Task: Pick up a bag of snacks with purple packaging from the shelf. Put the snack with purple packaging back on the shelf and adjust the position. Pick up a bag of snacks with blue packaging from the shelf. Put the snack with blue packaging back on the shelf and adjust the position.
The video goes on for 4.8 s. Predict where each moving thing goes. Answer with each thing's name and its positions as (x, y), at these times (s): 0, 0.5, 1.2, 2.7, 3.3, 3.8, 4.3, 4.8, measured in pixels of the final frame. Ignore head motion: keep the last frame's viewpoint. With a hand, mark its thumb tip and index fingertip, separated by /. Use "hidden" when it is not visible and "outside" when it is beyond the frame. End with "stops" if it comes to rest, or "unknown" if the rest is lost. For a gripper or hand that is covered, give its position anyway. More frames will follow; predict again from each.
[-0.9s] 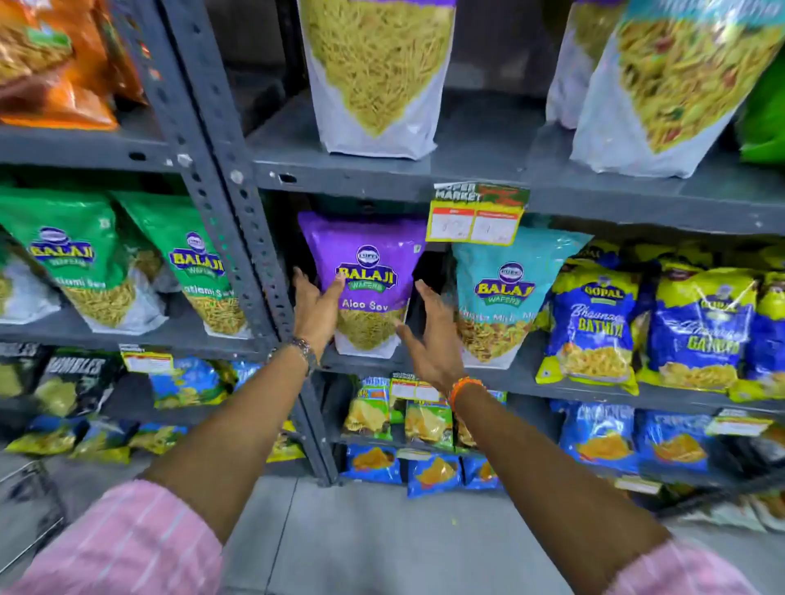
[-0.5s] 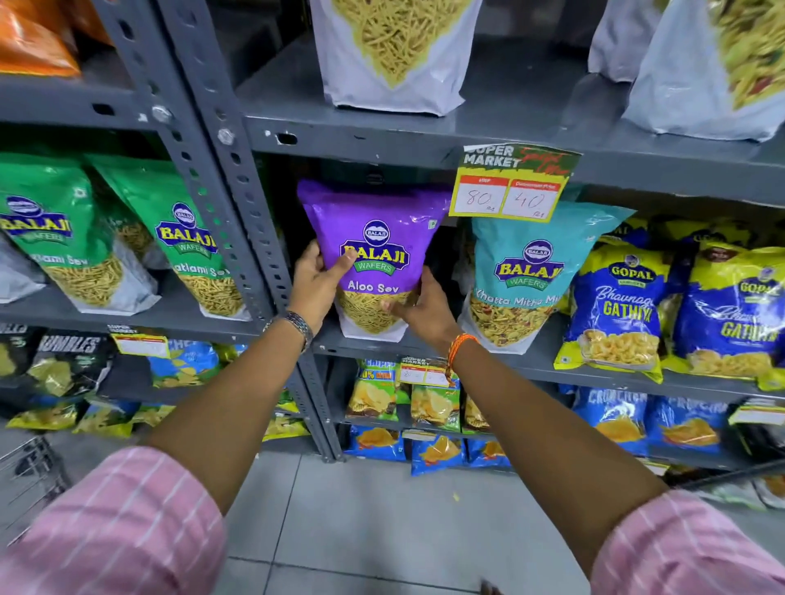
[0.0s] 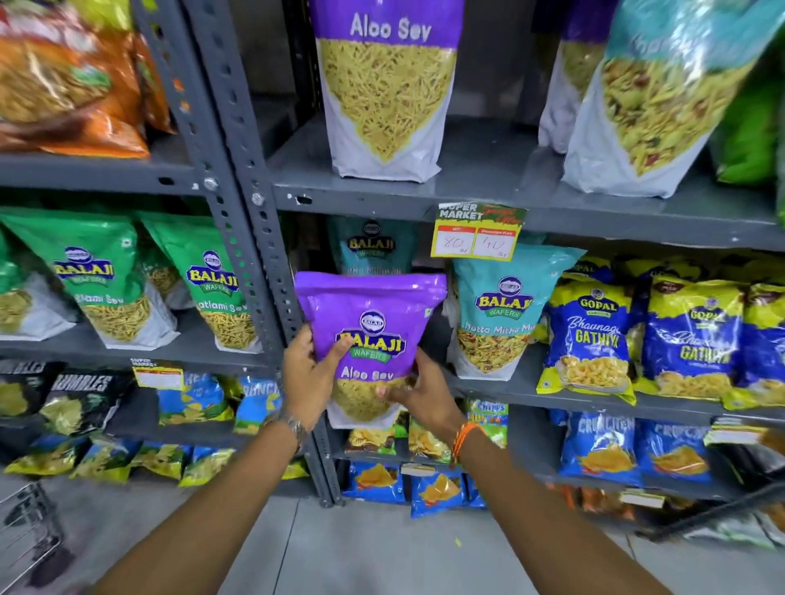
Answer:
purple Balaji Aloo Sev bag: (369, 348) (395, 332) (541, 17) (520, 40) stops
teal-blue Balaji Khatta Mitha Mix bag: (660, 83) (660, 83) (660, 83) (683, 46) (782, 103) (429, 346) (371, 309) (370, 294)
left hand: (347, 339)/(340, 325) (363, 310)/(350, 284) outside (706, 22)/outside (748, 94)/(728, 20) (405, 360)/(382, 307) (359, 317)/(344, 283) (360, 302)/(345, 268)
right hand: (378, 392)/(392, 351) (419, 387)/(443, 327) (573, 81)/(580, 48) (690, 115)/(725, 70) (738, 237)/(763, 150) (433, 407)/(450, 352) (386, 352)/(399, 316) (382, 337)/(400, 304)

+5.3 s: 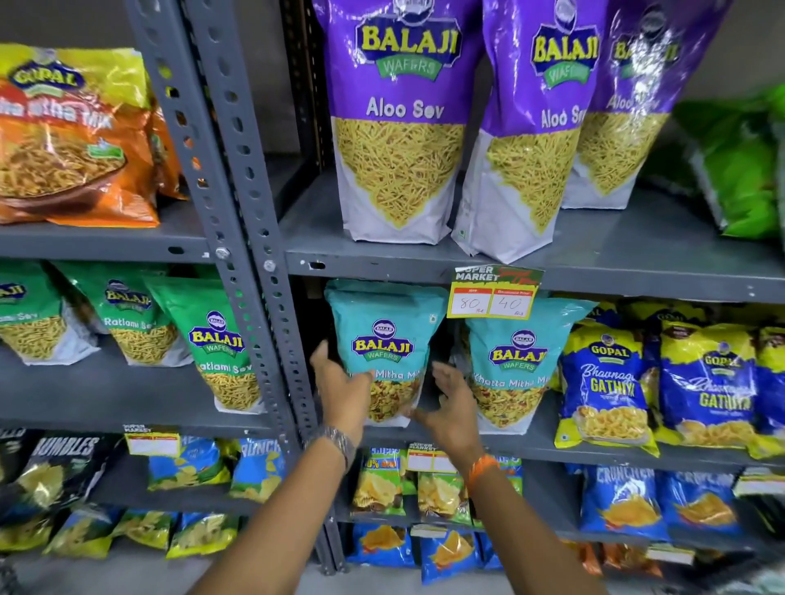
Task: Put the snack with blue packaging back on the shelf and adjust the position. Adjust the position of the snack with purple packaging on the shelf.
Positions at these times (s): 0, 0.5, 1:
left hand: (367, 375)/(326, 341) (471, 250)/(429, 199) (534, 219)/(473, 172)
right hand: (399, 410)/(426, 369) (556, 220)/(592, 182) (551, 205)/(560, 158)

